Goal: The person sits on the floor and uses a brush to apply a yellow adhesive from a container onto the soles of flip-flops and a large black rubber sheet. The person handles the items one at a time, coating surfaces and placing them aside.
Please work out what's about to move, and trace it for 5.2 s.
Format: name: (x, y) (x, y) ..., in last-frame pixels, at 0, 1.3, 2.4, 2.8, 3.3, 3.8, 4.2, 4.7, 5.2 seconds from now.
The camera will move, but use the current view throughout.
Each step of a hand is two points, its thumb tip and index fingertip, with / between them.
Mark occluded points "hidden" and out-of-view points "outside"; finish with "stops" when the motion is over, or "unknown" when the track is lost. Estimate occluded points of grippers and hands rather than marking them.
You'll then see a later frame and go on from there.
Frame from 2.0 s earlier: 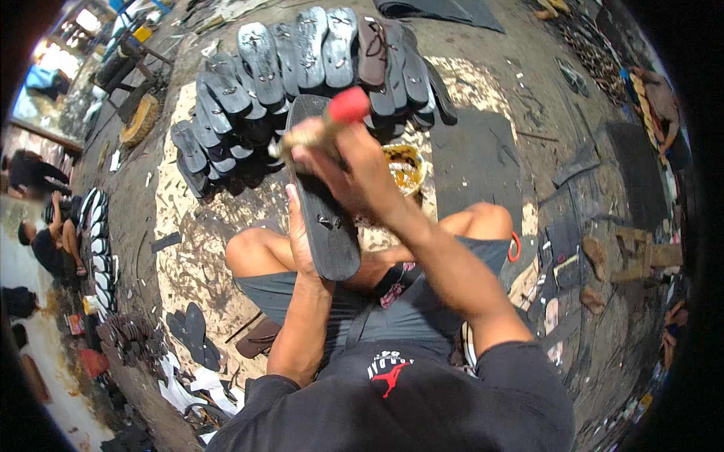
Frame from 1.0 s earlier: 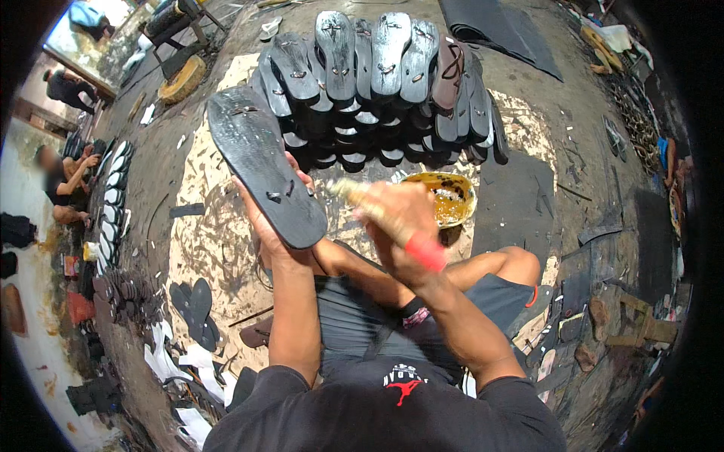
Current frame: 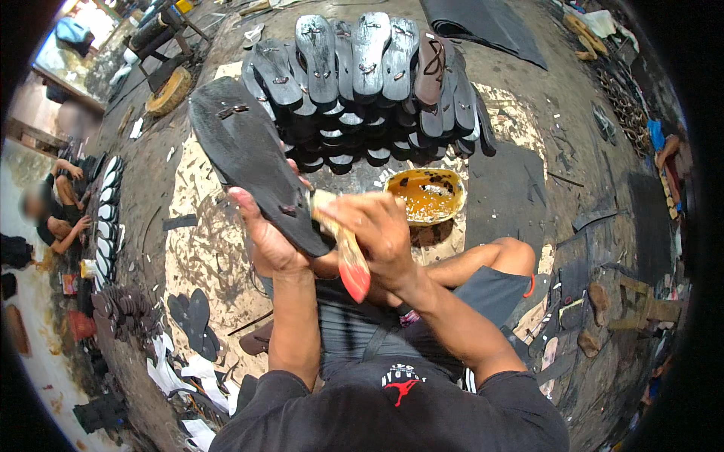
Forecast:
paintbrush with red-tipped handle: (342, 243) (526, 201) (430, 184) (465, 163) (541, 146) (387, 160) (458, 103) (410, 165) (376, 246)
flip-flop with black sole: (258, 166) (214, 114) (219, 121) stops
brown flip-flop with black sole: (257, 340) hidden (267, 338) (267, 326) (252, 250) (349, 220) (374, 231) (344, 199) (342, 171)
left hand: (226, 193)/(259, 150) (217, 150)/(212, 147) (248, 351)/(242, 351) (267, 349)/(253, 330) (262, 274)/(242, 255) (304, 222)/(322, 192) (325, 245)/(334, 209) (295, 206)/(331, 180) (305, 180)/(314, 154)
right hand: (332, 234)/(323, 204) (508, 199)/(511, 188) (430, 194)/(427, 183) (457, 182)/(456, 168) (536, 144)/(530, 135) (364, 195)/(368, 174) (424, 126)/(422, 115) (379, 200)/(383, 173) (356, 256)/(355, 236)

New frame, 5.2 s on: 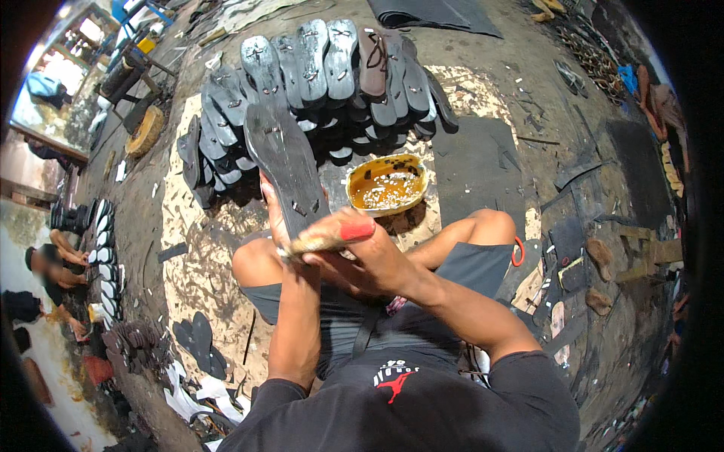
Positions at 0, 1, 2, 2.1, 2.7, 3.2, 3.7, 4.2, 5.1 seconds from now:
paintbrush with red-tipped handle: (328, 237) (463, 163) (495, 168) (471, 151) (394, 166) (455, 164) (393, 114) (359, 94) (344, 241)
brown flip-flop with black sole: (287, 175) (203, 287) (236, 83) stops
brown flip-flop with black sole: hidden hidden (242, 247) (242, 247) (213, 261) (208, 271) (251, 224) (310, 224) (284, 192)
left hand: (262, 191)/(267, 166) (202, 307)/(211, 300) (261, 296)/(247, 292) (256, 291)/(242, 288) (243, 286)/(228, 273) (217, 298)/(203, 292) (228, 243)/(239, 217) (272, 246)/(276, 214) (251, 202)/(271, 176)
right hand: (311, 250)/(306, 231) (444, 164)/(456, 141) (476, 165)/(474, 158) (454, 153)/(452, 145) (395, 175)/(397, 172) (464, 161)/(465, 149) (375, 117)/(374, 111) (335, 123)/(336, 112) (323, 266)/(318, 247)

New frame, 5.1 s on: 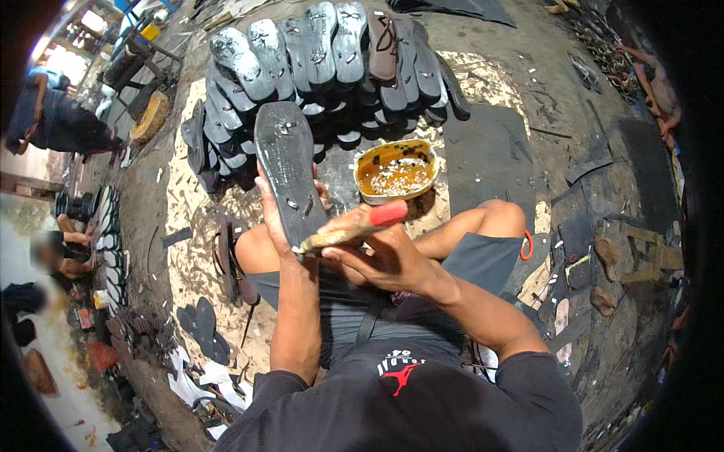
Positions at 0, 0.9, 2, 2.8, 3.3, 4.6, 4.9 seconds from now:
paintbrush with red-tipped handle: (351, 228) (507, 179) (405, 138) (367, 165) (403, 88) (501, 133) (469, 141)
brown flip-flop with black sole: (290, 175) (297, 46) stops
brown flip-flop with black sole: (227, 258) (227, 258) (225, 241) (331, 193) (321, 211) (191, 226) (199, 265)
left hand: (255, 186)/(276, 159) (245, 111)/(258, 100) (239, 259)/(225, 243) (293, 200)/(319, 175) (288, 225)/(303, 198) (181, 237)/(198, 211) (208, 280)/(209, 269)
right hand: (328, 254)/(323, 234) (475, 184)/(481, 168) (405, 150)/(406, 139) (345, 185)/(345, 168) (375, 109)/(375, 94) (468, 138)/(463, 120) (453, 143)/(449, 136)

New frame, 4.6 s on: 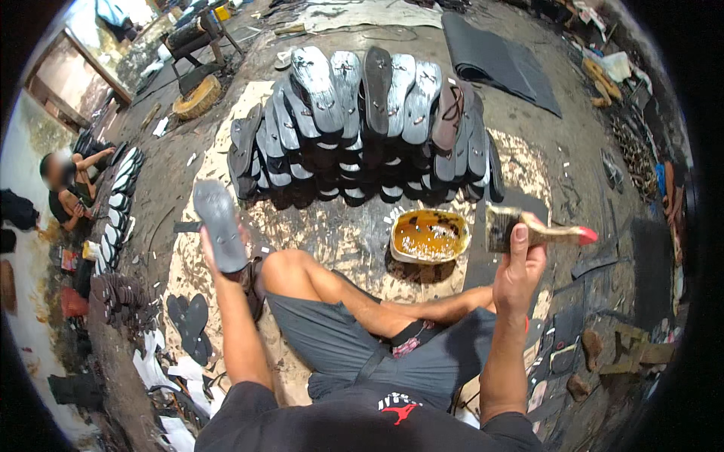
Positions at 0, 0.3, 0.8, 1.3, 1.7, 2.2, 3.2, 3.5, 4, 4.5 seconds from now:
paintbrush with red-tipped handle: (539, 232) (507, 227) (551, 247) (537, 230) (459, 216) (490, 232) (430, 201) (424, 169) (394, 239) (420, 216)
brown flip-flop with black sole: (221, 226) (212, 263) (249, 122) stops
brown flip-flop with black sole: (255, 285) (255, 285) (255, 285) (255, 285) (256, 269) (266, 256) (395, 265) (390, 264) (396, 234) (428, 263)
left hand: (202, 230)/(227, 211) (212, 279)/(216, 269) (246, 153)/(244, 146) (221, 291)/(213, 275) (261, 296)/(252, 281) (258, 286)/(247, 264) (320, 262)/(328, 231) (317, 252)/(330, 224) (340, 219)/(356, 197) (350, 249)/(358, 218)
right hand: (512, 230)/(510, 212) (492, 226)/(488, 217) (536, 243)/(533, 235) (528, 227)/(522, 231) (447, 226)/(450, 218) (495, 234)/(499, 223) (423, 204)/(422, 190) (412, 196)/(414, 180) (382, 250)/(389, 234) (411, 215)/(417, 197)

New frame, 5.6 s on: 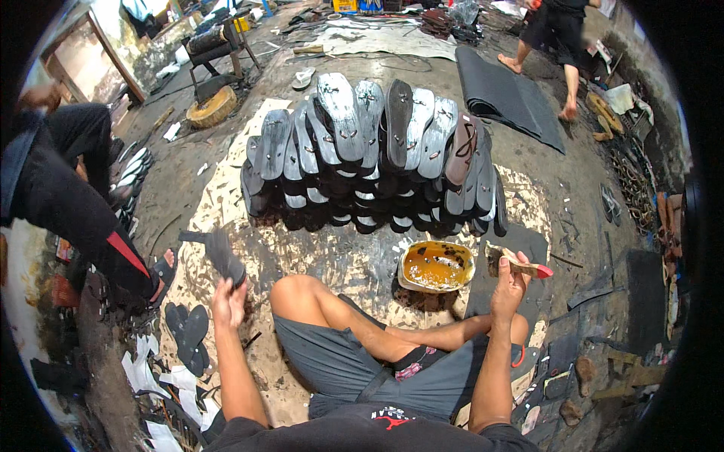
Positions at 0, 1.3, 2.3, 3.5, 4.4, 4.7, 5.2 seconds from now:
paintbrush with red-tipped handle: (517, 264) (552, 352) (497, 379) stops
glue-crusted black rubber scraper: hidden (555, 375) (480, 412) (488, 403) (482, 410) (482, 415) (474, 420)
left hand: (229, 278)/(232, 269) (263, 148)/(273, 134) (472, 402)/(494, 403) (476, 406)/(491, 404) (482, 406)/(487, 407) (483, 409)/(489, 412) (479, 410)/(490, 418)
right hand: (505, 261)/(520, 252) (545, 375)/(551, 391) (482, 415)/(490, 413) (469, 423)/(491, 422) (458, 421)/(457, 421) (468, 417)/(480, 410) (466, 415)/(483, 411)

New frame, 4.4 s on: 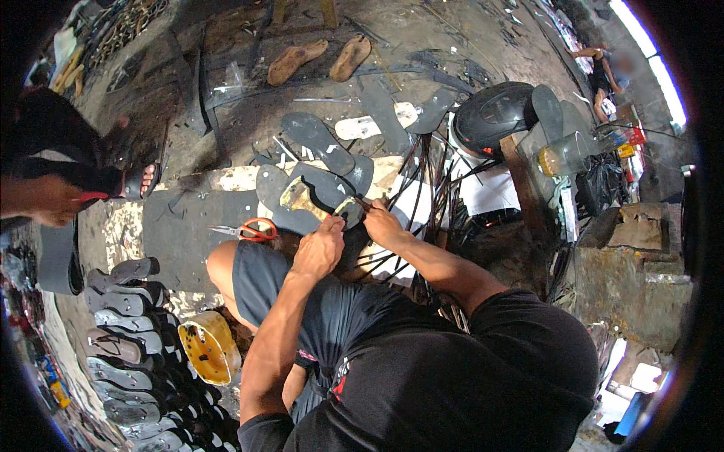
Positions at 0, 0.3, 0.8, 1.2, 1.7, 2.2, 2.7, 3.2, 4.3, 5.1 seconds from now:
yellow adhesive container: (209, 348) (209, 348) (209, 348) (209, 348) (209, 348) (209, 348) (209, 348) (209, 348) (106, 341) (63, 391)
glue-crusted black rubber scraper: (350, 215) (354, 218) (360, 236) (353, 273) (133, 331) (160, 329) (166, 386) (198, 394) (267, 24) (80, 248)
left hand: (339, 237)/(340, 224) (339, 244)/(344, 230) (337, 264)/(347, 246) (317, 299)/(320, 282) (152, 355)/(146, 347) (184, 352)/(156, 352) (191, 413)/(179, 396) (193, 412)/(182, 406) (130, 375)/(126, 352) (73, 425)/(73, 405)
right hand: (372, 226)/(371, 226) (364, 218)/(354, 203) (361, 223)/(354, 201) (371, 215)/(354, 196) (367, 202)/(361, 183) (233, 302)/(225, 283) (211, 362)/(214, 348) (265, 178)/(245, 130) (276, 21)/(270, 14) (78, 240)/(79, 231)

